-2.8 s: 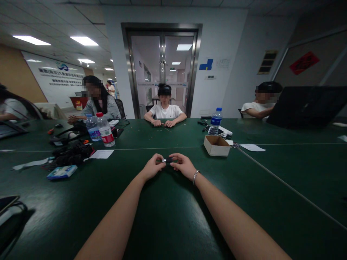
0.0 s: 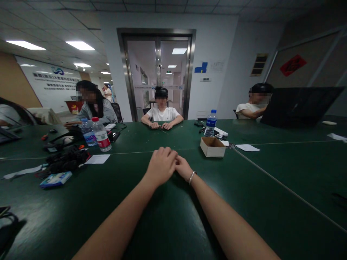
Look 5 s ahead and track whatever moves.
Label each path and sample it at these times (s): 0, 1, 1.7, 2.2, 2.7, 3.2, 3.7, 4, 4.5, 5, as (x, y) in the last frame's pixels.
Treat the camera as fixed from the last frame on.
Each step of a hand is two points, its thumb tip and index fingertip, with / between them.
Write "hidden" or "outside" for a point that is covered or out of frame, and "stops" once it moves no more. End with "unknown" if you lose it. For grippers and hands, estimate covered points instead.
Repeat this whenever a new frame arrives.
left hand: (175, 163)/(176, 159) (160, 159)/(161, 159) (162, 165)/(162, 162) (162, 164)/(162, 160) (161, 163)/(162, 160) (162, 164)/(163, 162) stops

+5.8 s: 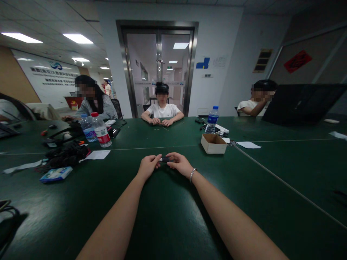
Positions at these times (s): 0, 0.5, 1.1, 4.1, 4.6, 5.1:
small black part with silver screw: (165, 160) (165, 161) (97, 202) (233, 185) (170, 163) (170, 163)
left hand: (161, 155)/(160, 163) (163, 153)/(164, 153) (107, 200)/(108, 196) (102, 185)/(106, 170) (169, 158)/(171, 153) (168, 161)/(170, 158)
right hand: (167, 164)/(166, 157) (162, 166)/(164, 160) (160, 164)/(156, 160) (230, 190)/(231, 190) (166, 168)/(166, 167) (167, 166)/(166, 163)

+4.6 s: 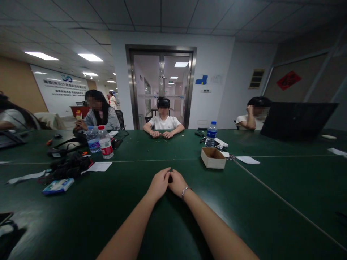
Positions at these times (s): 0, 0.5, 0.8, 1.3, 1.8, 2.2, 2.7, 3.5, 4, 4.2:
left hand: (169, 172)/(172, 167) (169, 176)/(170, 172) (165, 173)/(164, 173) (165, 171)/(165, 173) (166, 171)/(166, 171) (167, 175)/(166, 171) (166, 173)/(163, 166) (167, 174)/(164, 168) (162, 170)/(164, 171) (166, 174)/(164, 169)
right hand: (166, 182)/(166, 181) (168, 180)/(166, 177) (168, 178)/(168, 171) (170, 177)/(169, 169) (170, 175)/(170, 169) (169, 173)/(170, 171) stops

